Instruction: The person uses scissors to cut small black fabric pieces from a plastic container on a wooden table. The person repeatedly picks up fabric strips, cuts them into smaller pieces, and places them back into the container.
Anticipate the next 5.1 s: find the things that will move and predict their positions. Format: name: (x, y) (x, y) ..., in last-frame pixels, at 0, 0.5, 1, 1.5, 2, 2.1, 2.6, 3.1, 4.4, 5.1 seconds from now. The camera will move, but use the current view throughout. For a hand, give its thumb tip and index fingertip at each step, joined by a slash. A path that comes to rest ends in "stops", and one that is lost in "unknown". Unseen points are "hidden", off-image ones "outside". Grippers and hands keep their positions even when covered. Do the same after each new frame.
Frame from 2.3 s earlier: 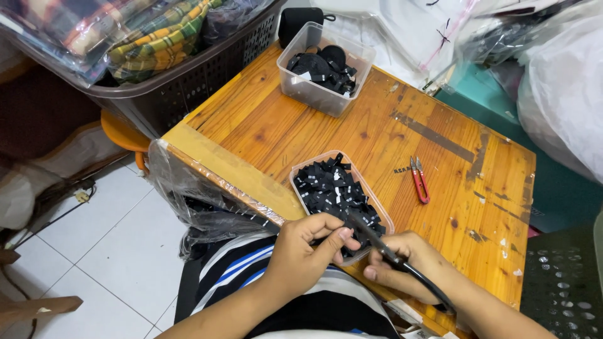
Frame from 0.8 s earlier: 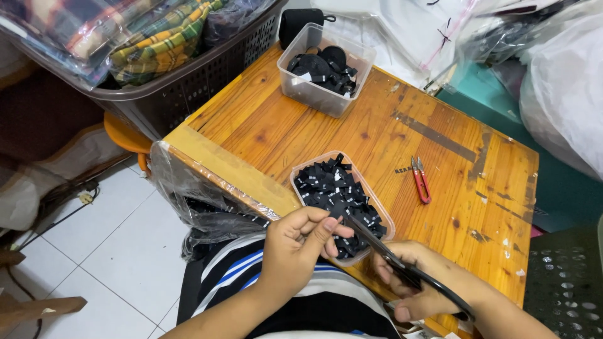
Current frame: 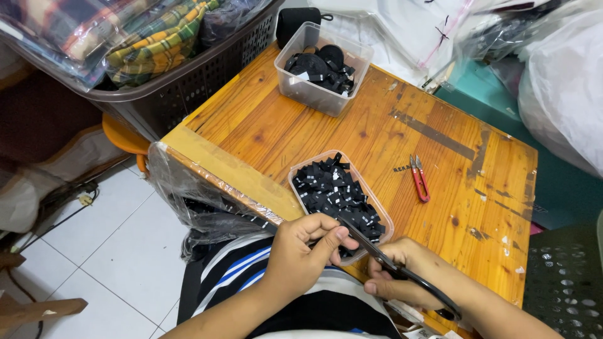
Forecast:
large black scissors: (393, 268) (410, 248) (418, 239) (399, 263) (398, 266) (396, 266) (395, 262) (406, 251) (395, 271) (394, 273)
long black fabric label strip: (320, 239) (340, 252) (344, 254) (322, 223) (325, 244) (326, 244) (322, 243) (331, 254) (321, 245) (321, 246)
left hand: (346, 230)/(348, 241) (359, 253)/(358, 258) (363, 254)/(367, 263) (334, 222)/(339, 229) (350, 236)/(357, 248) (351, 236)/(358, 248) (349, 235)/(356, 248) (360, 251)/(362, 260) (347, 236)/(355, 243) (348, 238)/(354, 248)
right hand: (360, 287)/(388, 287) (373, 254)/(368, 241) (384, 237)/(384, 239) (396, 320)/(379, 282) (373, 290)/(382, 288) (369, 286)/(384, 286) (364, 274)/(382, 286) (369, 273)/(369, 252) (406, 320)/(377, 281) (405, 323)/(384, 283)

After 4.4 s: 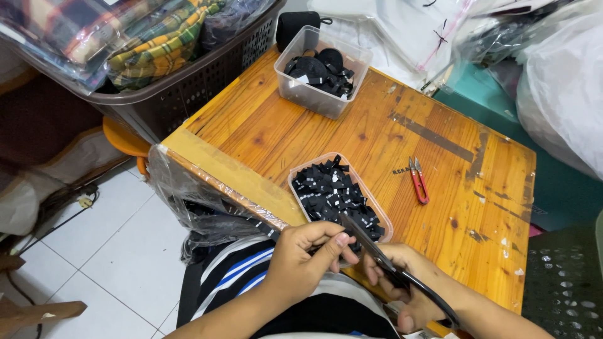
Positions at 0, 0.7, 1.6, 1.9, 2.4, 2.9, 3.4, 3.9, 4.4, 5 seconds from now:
large black scissors: (394, 272) (393, 275) (391, 271) (412, 250) (413, 245) (397, 269) (398, 271) (399, 272) (395, 270) (403, 247)
long black fabric label strip: (320, 247) (320, 248) (322, 248) (336, 256) (343, 256) (323, 230) (321, 224) (321, 228) (321, 238) (324, 226)
left hand: (347, 238)/(354, 245) (348, 240)/(353, 249) (348, 239)/(353, 251) (357, 251)/(362, 263) (360, 255)/(362, 264) (335, 230)/(342, 234) (328, 221)/(337, 231) (332, 224)/(348, 234) (341, 232)/(357, 246) (340, 228)/(344, 217)
right hand: (405, 321)/(377, 282) (404, 324)/(383, 284) (387, 291)/(389, 282) (381, 255)/(373, 241) (382, 244)/(382, 246) (412, 324)/(365, 277) (408, 315)/(374, 285) (393, 302)/(377, 287) (382, 284)/(378, 286) (398, 261)/(369, 256)

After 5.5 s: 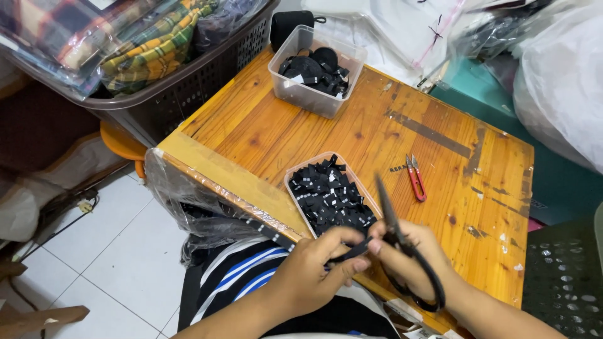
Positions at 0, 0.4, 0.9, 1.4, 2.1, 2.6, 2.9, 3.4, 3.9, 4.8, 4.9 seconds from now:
large black scissors: (400, 243) (410, 251) (403, 270) (394, 267) (402, 250) (409, 241) (410, 243) (398, 263) (396, 265) (391, 256) (393, 254)
long black fabric label strip: (346, 254) (318, 242) (317, 227) (319, 241) (319, 250) (342, 257) (322, 247) (315, 225) (316, 245) stops
left hand: (363, 263)/(361, 247) (341, 234)/(347, 241) (330, 227)/(340, 226) (343, 235)/(353, 244) (346, 240)/(350, 245) (358, 260)/(362, 265) (344, 244)/(350, 245) (324, 226)/(332, 225) (340, 237)/(352, 244) (335, 233)/(345, 237) (338, 237)/(347, 241)
right hand: (368, 245)/(368, 251) (424, 301)/(384, 260) (396, 307)/(397, 291) (365, 277)/(384, 288) (370, 258)/(368, 253) (382, 237)/(382, 242) (394, 284)/(383, 243) (382, 304)/(381, 279) (369, 282)/(386, 281) (365, 269)/(384, 273) (364, 273)/(366, 263)

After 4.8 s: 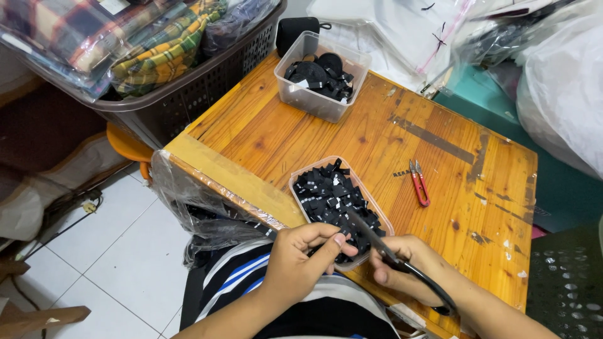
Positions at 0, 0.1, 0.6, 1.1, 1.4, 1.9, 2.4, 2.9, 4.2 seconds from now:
large black scissors: (396, 261) (398, 258) (413, 241) (408, 261) (399, 267) (394, 267) (392, 266) (399, 256) (396, 267)
long black fabric label strip: (319, 246) (319, 248) (344, 256) (320, 228) (322, 233) (320, 245) (319, 243) (336, 267) (320, 242)
left hand: (340, 237)/(350, 241) (343, 240)/(351, 244) (359, 257)/(365, 262) (331, 230)/(335, 229) (337, 234)/(344, 236) (344, 235)/(350, 243) (341, 234)/(347, 238) (364, 267)/(367, 270) (341, 236)/(345, 243)
right hand: (369, 273)/(388, 277) (369, 277)/(371, 267) (383, 243)/(384, 249) (395, 302)/(391, 279) (378, 298)/(383, 286) (367, 275)/(386, 288) (364, 275)/(388, 286) (365, 259)/(368, 261) (391, 291)/(378, 285)

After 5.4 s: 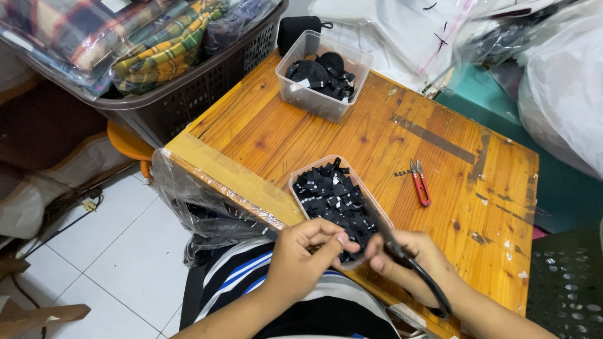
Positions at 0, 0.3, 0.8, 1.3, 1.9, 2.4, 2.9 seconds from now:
large black scissors: (399, 254) (399, 256) (406, 261) (399, 264) (396, 271) stops
long black fabric label strip: (319, 247) (335, 260) (321, 240) (324, 216) (324, 236) stops
left hand: (346, 238)/(348, 241) (362, 258)/(364, 261) (343, 237)/(349, 234) (324, 222)/(337, 222) (346, 234)/(353, 247) stops
right hand: (368, 261)/(366, 263) (366, 254)/(369, 259) (400, 312)/(391, 276) (379, 304)/(390, 280) (372, 310)/(388, 288) (365, 284)/(389, 289) (364, 285)/(388, 289)

